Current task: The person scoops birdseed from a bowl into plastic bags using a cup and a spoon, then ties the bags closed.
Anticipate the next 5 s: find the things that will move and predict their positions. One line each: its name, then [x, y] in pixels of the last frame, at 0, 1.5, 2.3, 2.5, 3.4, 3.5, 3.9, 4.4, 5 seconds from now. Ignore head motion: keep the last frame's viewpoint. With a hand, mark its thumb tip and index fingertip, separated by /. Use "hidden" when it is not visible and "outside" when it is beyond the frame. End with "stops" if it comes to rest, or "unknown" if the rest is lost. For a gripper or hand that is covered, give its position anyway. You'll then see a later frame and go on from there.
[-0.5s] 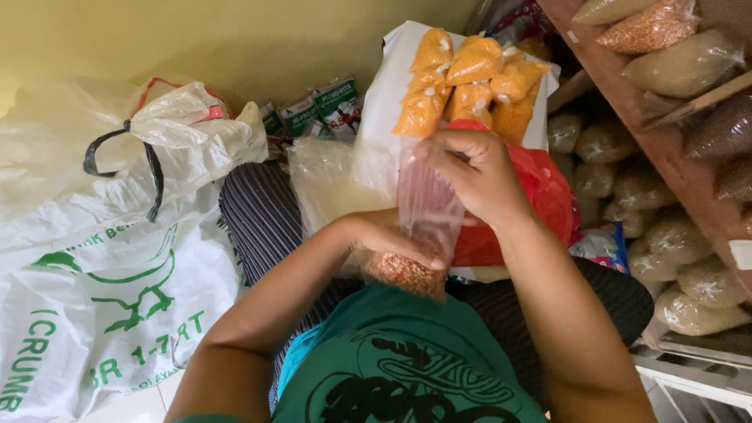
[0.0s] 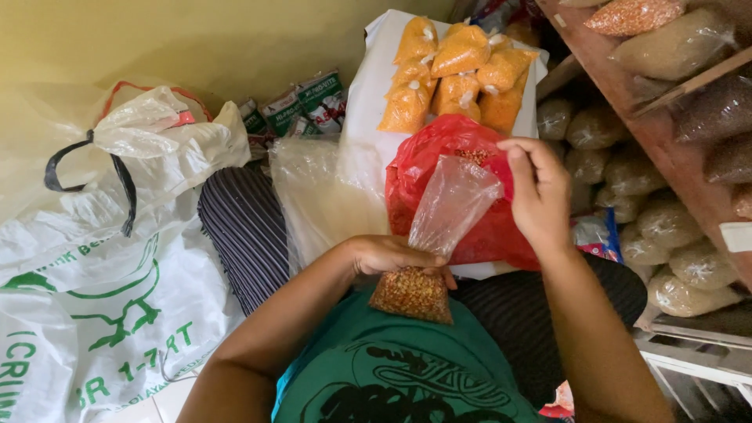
clear plastic bag of corn kernels: [418, 273] [481, 251] [404, 261] [391, 230] [378, 208] [379, 209] [380, 210] [384, 212] [385, 214]
left hand: [460, 261]/[436, 279] [464, 300]/[447, 314] [401, 255]/[390, 255] [387, 235]/[380, 234] [392, 211]/[391, 227] [393, 214]/[392, 230] [401, 221]/[391, 231] [400, 232]/[396, 234] [397, 233]/[395, 237]
right hand: [501, 159]/[487, 154] [432, 251]/[425, 252] [426, 243]/[419, 259] [413, 219]/[405, 231] [394, 231]/[386, 232] [392, 232]/[386, 235] [390, 230]/[390, 238] [393, 228]/[399, 240] [397, 229]/[402, 245]

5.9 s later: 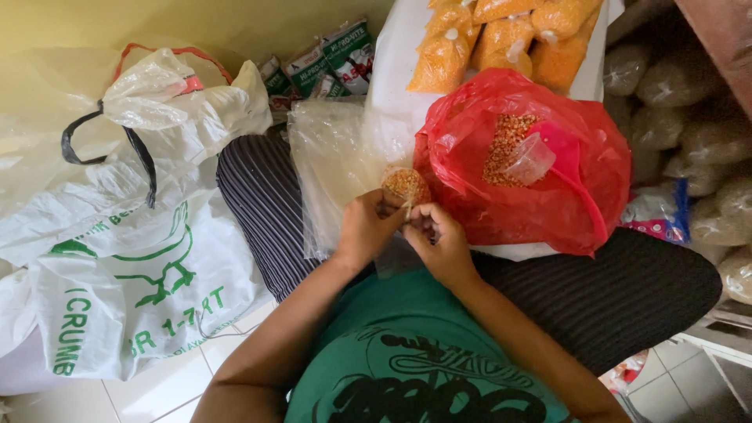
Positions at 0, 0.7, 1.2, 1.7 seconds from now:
clear plastic bag of corn kernels: [403, 190] [411, 189] [468, 200] [729, 309]
left hand: [406, 212]/[404, 206] [416, 218]/[414, 205] [455, 213]/[454, 208] [564, 264]/[575, 218]
right hand: [406, 224]/[411, 218] [418, 216]/[421, 209] [446, 247]/[476, 187] [706, 323]/[744, 318]

